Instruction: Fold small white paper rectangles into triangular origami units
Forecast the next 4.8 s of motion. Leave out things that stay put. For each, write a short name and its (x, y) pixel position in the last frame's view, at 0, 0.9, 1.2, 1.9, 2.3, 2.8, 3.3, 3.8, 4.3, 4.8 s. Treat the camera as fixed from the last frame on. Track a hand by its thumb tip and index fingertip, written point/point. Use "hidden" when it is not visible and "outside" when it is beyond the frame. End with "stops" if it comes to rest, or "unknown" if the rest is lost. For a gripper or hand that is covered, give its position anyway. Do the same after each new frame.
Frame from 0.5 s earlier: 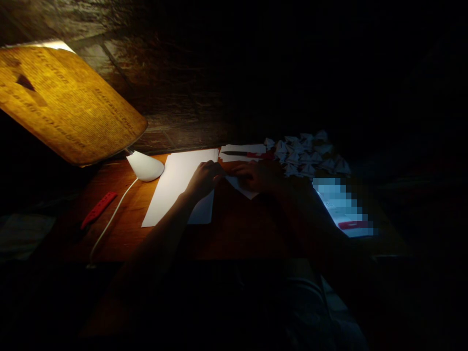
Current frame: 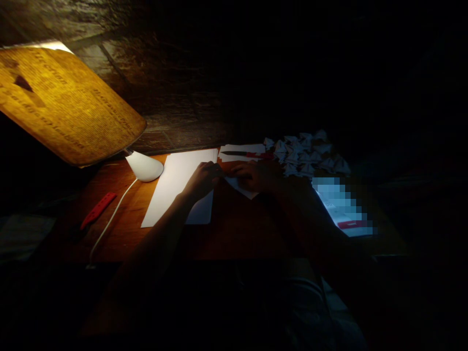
left hand: (218, 178)/(226, 179) (223, 185)/(230, 185) (225, 187)/(231, 186) (226, 190)/(234, 185) (227, 189)/(236, 185) (228, 189)/(235, 185) (227, 188)/(234, 185) (228, 188)/(233, 183) (234, 192)/(236, 186) (232, 188)/(234, 184)
right hand: (242, 182)/(227, 179) (240, 183)/(227, 178) (239, 183)/(228, 179) (239, 182)/(230, 175) (239, 176)/(232, 176) (244, 176)/(232, 175) (242, 177)/(235, 178) (256, 174)/(250, 177) (248, 174)/(242, 176) (247, 178)/(243, 181)

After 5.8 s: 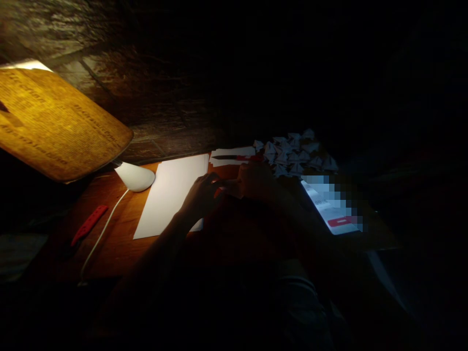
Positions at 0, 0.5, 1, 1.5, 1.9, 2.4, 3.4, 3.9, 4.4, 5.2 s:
small white folded paper: (233, 189) (232, 192) (230, 194) (230, 193) (231, 193) (231, 194) (231, 194) (231, 193) (231, 195) (220, 188)
left hand: (222, 189)/(226, 187) (222, 186)/(228, 184) (222, 188)/(228, 187) (220, 187)/(226, 180) (220, 187)/(226, 178) (220, 187)/(226, 178) (220, 188)/(224, 189) (219, 188)/(223, 176) (219, 187)/(222, 173) (216, 180)/(217, 167)
right hand: (240, 181)/(241, 181) (234, 183)/(242, 182) (235, 183)/(231, 183) (235, 183)/(231, 186) (239, 184)/(234, 188) (243, 184)/(241, 189) (239, 184)/(232, 187) (239, 184)/(233, 188) (228, 193)/(229, 183) (230, 171)/(231, 170)

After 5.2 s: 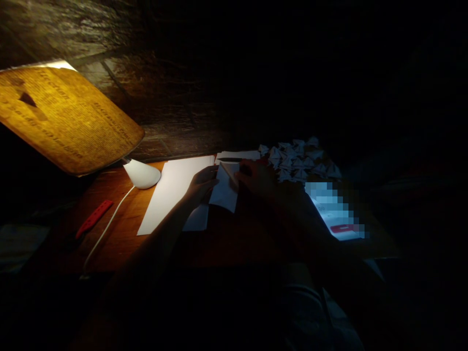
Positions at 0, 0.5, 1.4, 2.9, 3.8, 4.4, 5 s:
small white folded paper: (225, 189) (226, 194) (241, 197) (236, 202) stops
left hand: (222, 181)/(223, 168) (228, 185)/(228, 178) (231, 196)/(245, 184) (231, 196)/(243, 192) (230, 197)/(245, 190) (230, 197)/(243, 193) (231, 197)/(245, 194)
right hand: (236, 173)/(237, 172) (232, 179)/(231, 174) (246, 176)/(238, 176) (244, 177)/(239, 177) stops

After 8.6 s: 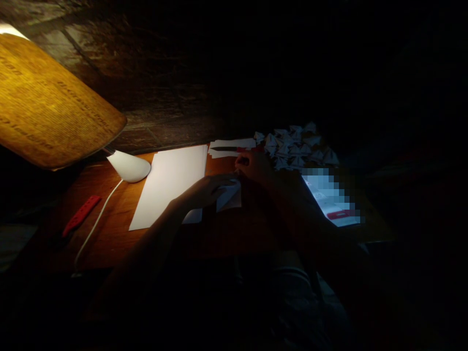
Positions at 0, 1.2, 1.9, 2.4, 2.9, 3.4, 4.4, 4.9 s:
left hand: (223, 189)/(238, 183) (223, 189)/(238, 184) (221, 191)/(237, 185) (220, 191)/(237, 184) (218, 191)/(237, 181) (220, 191)/(234, 184) (218, 191)/(234, 186) (213, 189)/(224, 188)
right hand: (237, 165)/(235, 166) (238, 169)/(233, 165) (239, 167)/(235, 166) (239, 168)/(234, 166) (240, 167)/(234, 166) (241, 174)/(235, 173) (238, 183)/(238, 176) (239, 184)/(240, 177)

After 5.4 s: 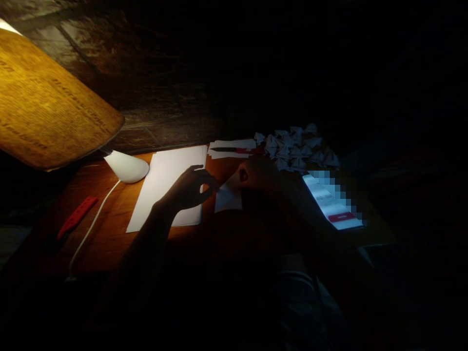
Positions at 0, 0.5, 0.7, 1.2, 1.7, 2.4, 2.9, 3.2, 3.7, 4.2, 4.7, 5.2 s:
left hand: (212, 187)/(218, 192) (222, 184)/(230, 182) (221, 183)/(228, 181) (219, 185)/(224, 187) (214, 193)/(217, 196) (213, 193)/(214, 198) (218, 193)/(218, 196) (220, 191)/(218, 195) (221, 189)/(226, 185) (220, 188)/(224, 191) (221, 191)/(228, 185) (223, 184)/(229, 177)
right hand: (239, 186)/(240, 178) (239, 184)/(236, 178) (237, 183)/(233, 177) (234, 185)/(235, 178) (237, 185)/(234, 177) (236, 185)/(234, 176) (237, 185)/(229, 177) (237, 183)/(228, 178) (238, 183)/(232, 174) (238, 185)/(233, 175) (235, 181)/(233, 176) (233, 172)/(235, 165)

